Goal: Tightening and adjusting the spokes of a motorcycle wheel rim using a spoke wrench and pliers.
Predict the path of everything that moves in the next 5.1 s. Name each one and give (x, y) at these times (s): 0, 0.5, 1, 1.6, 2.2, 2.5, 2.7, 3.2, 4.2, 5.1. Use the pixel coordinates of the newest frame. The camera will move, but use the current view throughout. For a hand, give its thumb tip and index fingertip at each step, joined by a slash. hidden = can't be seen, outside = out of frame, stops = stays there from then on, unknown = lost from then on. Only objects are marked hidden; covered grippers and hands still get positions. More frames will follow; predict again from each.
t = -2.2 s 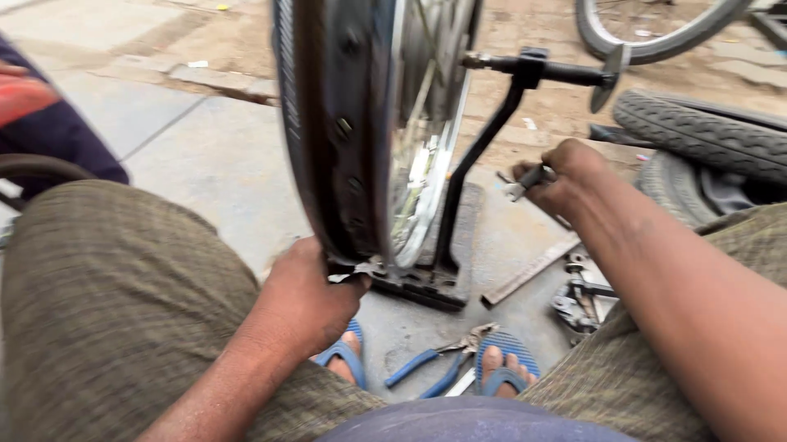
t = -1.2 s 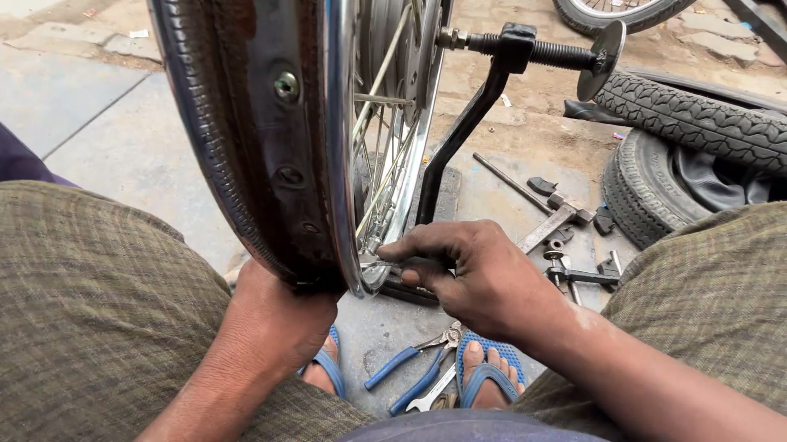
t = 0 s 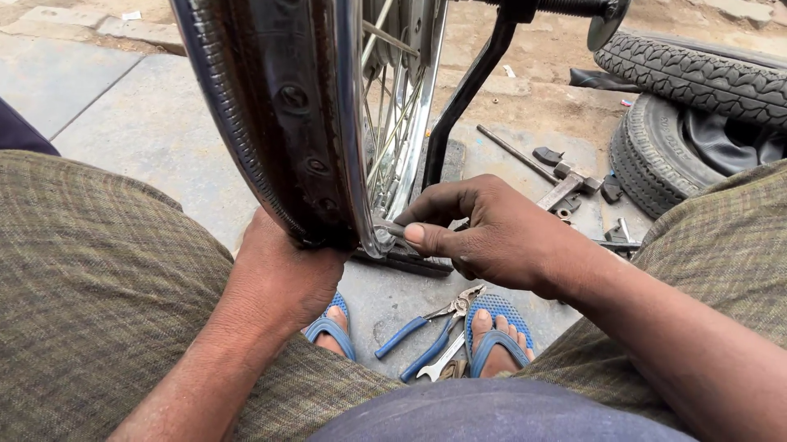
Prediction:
chrome spoked motorcycle wheel rim: (320, 117) (317, 128) (331, 122) (324, 125) (323, 136) (331, 135) (337, 130) (335, 128) (336, 121) (330, 116)
small metal spoke wrench: (396, 233) (397, 219) (400, 211) (396, 220) (397, 217) (393, 231) (411, 215) (409, 233) (405, 212) (402, 220)
right hand: (402, 237)/(405, 237) (402, 223)/(397, 215) (416, 210)/(407, 207) (404, 216)/(416, 226) (401, 215)/(407, 219) (401, 223)/(414, 238) (418, 224)/(424, 226) (416, 244)/(403, 227) (417, 221)/(425, 216) (416, 229)/(421, 218)

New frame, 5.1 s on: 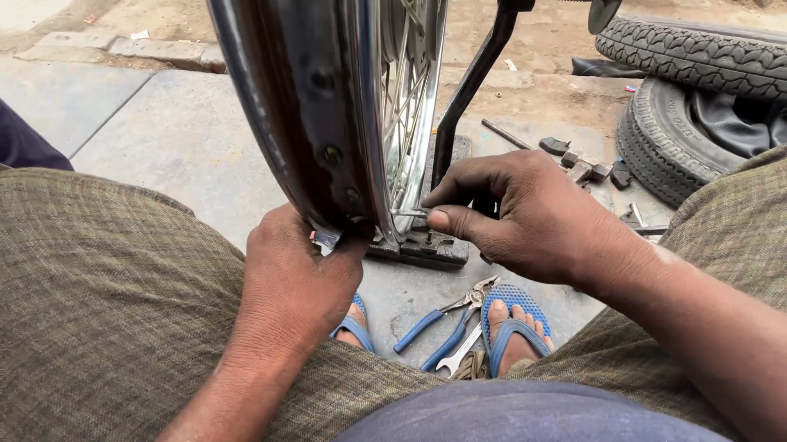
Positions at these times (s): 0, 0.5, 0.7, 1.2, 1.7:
chrome spoked motorcycle wheel rim: (338, 113) (343, 123) (336, 127) (354, 140) (358, 102)
right hand: (431, 222)/(434, 211) (421, 219)/(425, 205) (421, 214)/(420, 201) (410, 218)/(405, 211) (430, 203)/(439, 210)

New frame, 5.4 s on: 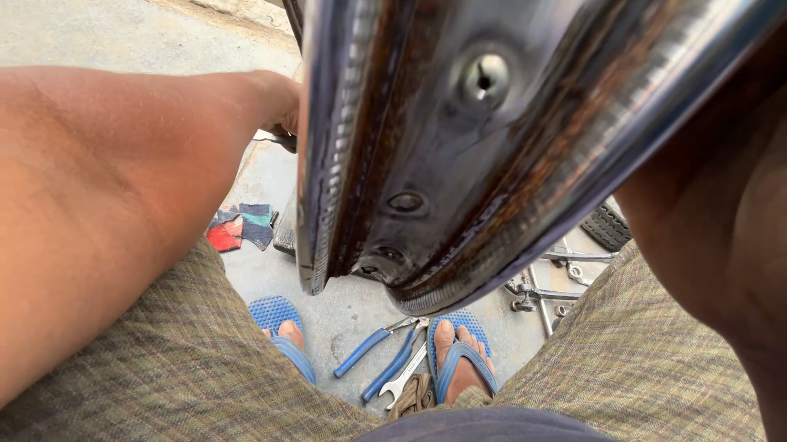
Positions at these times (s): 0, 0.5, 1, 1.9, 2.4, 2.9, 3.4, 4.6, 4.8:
chrome spoked motorcycle wheel rim: hidden (468, 163) (482, 177) (511, 147) (517, 153) (519, 163) (525, 148) (532, 135) (532, 135)
small metal spoke wrench: (280, 140) (279, 158) (293, 159) (302, 154) stops
left hand: (311, 194)/(316, 189) (331, 161)/(335, 158) (343, 166)/(346, 162) (349, 161)/(354, 158) (345, 163)/(353, 160) (348, 165)/(352, 162) (347, 158)/(355, 158) stops

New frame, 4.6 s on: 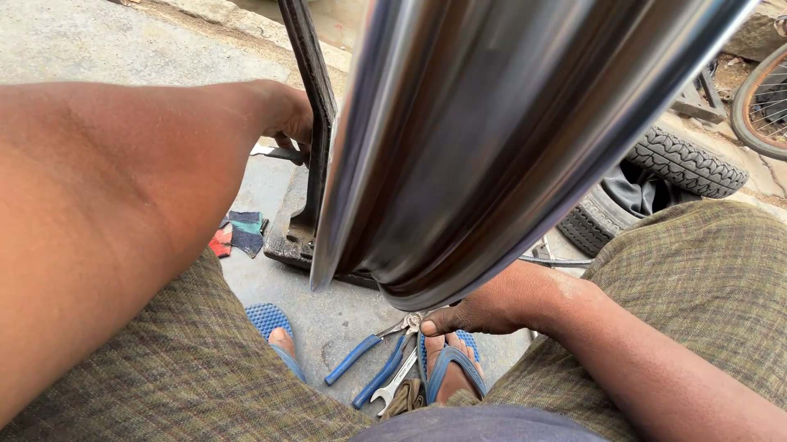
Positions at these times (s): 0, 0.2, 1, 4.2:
chrome spoked motorcycle wheel rim: (498, 135) (497, 136) (347, 148) (364, 132)
small metal spoke wrench: (280, 152) (280, 154) outside hidden
left hand: (321, 158)/(327, 159) (320, 159)/(326, 160) (216, 32)/(209, 86) unknown
right hand: (427, 334)/(415, 290) (426, 334)/(419, 291) (432, 325)/(419, 271) (468, 270)/(456, 236)

